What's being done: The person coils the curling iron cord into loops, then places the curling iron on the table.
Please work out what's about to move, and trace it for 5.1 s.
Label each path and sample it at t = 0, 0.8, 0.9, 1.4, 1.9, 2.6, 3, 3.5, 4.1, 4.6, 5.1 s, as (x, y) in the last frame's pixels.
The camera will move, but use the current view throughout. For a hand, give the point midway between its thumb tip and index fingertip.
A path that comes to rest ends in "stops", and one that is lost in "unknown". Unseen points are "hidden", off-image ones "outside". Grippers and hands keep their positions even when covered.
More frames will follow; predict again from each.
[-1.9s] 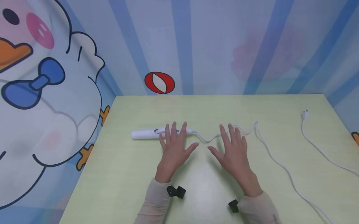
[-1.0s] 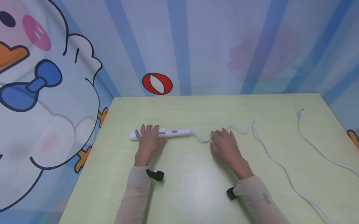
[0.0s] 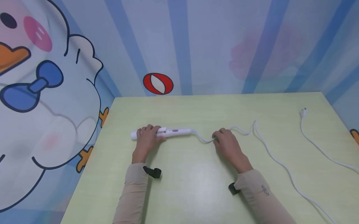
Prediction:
white curling iron with cord: (160, 133) (170, 130) (173, 132) (179, 141) (177, 139) (176, 128) (178, 129) (181, 136) (182, 143) (183, 144) (179, 135)
left hand: (164, 131) (173, 130) (175, 133) (181, 142) (180, 141) (179, 130) (181, 129) (185, 137) (186, 146) (187, 146) (183, 137)
right hand: (211, 137) (204, 137) (204, 137) (206, 135) (205, 130) (205, 128) (207, 130) (213, 135) (213, 135) (209, 133) (203, 126)

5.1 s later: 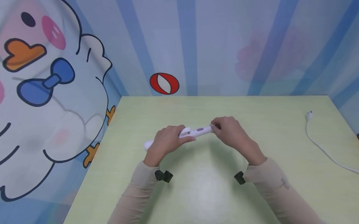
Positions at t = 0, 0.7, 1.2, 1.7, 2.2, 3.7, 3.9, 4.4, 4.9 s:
white curling iron with cord: (184, 134) (184, 129) (185, 129) (187, 134) (191, 141) (186, 126) (186, 125) (188, 129) (191, 139)
left hand: (188, 137) (187, 129) (188, 130) (192, 135) (194, 145) (189, 127) (190, 127) (193, 130) (196, 144)
right hand: (208, 126) (209, 125) (210, 127) (216, 132) (218, 131) (209, 125) (210, 125) (212, 125) (217, 128)

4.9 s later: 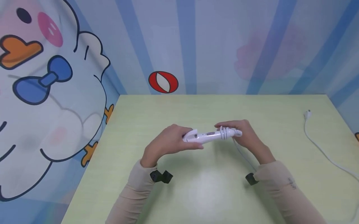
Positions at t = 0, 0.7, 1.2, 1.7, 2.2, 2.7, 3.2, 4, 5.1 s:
white curling iron with cord: (191, 138) (192, 145) (190, 136) (186, 128) (188, 130) (191, 132) (195, 138) (192, 131) (195, 122)
left hand: (195, 143) (195, 147) (195, 138) (191, 129) (193, 131) (196, 136) (199, 141) (195, 133) (200, 125)

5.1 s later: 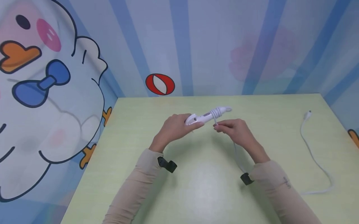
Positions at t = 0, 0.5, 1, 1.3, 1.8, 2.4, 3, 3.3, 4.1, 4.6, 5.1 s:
white curling iron with cord: (191, 122) (190, 127) (191, 133) (194, 141) (194, 145) (189, 135) (187, 124) (186, 121) (190, 130) (192, 139) (193, 143)
left hand: (196, 125) (195, 130) (195, 138) (198, 145) (198, 148) (192, 137) (190, 126) (189, 124) (196, 132) (195, 142) (196, 146)
right hand: (212, 126) (213, 127) (220, 132) (218, 135) (211, 138) (208, 130) (209, 125) (209, 126) (210, 129) (213, 133) (211, 131)

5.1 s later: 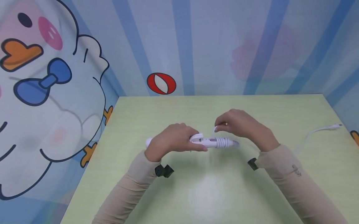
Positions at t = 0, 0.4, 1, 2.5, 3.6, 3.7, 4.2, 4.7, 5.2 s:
white curling iron with cord: (195, 142) (193, 136) (187, 124) (195, 144) (190, 129) (189, 127) (188, 124) (192, 133) (196, 145)
left hand: (197, 145) (196, 138) (190, 127) (197, 148) (192, 131) (192, 129) (193, 127) (196, 135) (199, 148)

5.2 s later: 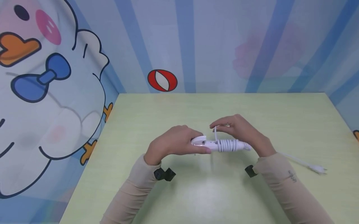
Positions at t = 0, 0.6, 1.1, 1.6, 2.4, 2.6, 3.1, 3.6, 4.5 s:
white curling iron with cord: (198, 144) (196, 140) (191, 128) (190, 123) (196, 136) (198, 138) (199, 146) (199, 148) (192, 126)
left hand: (201, 147) (198, 142) (194, 130) (193, 125) (199, 139) (201, 142) (201, 148) (202, 149) (194, 128)

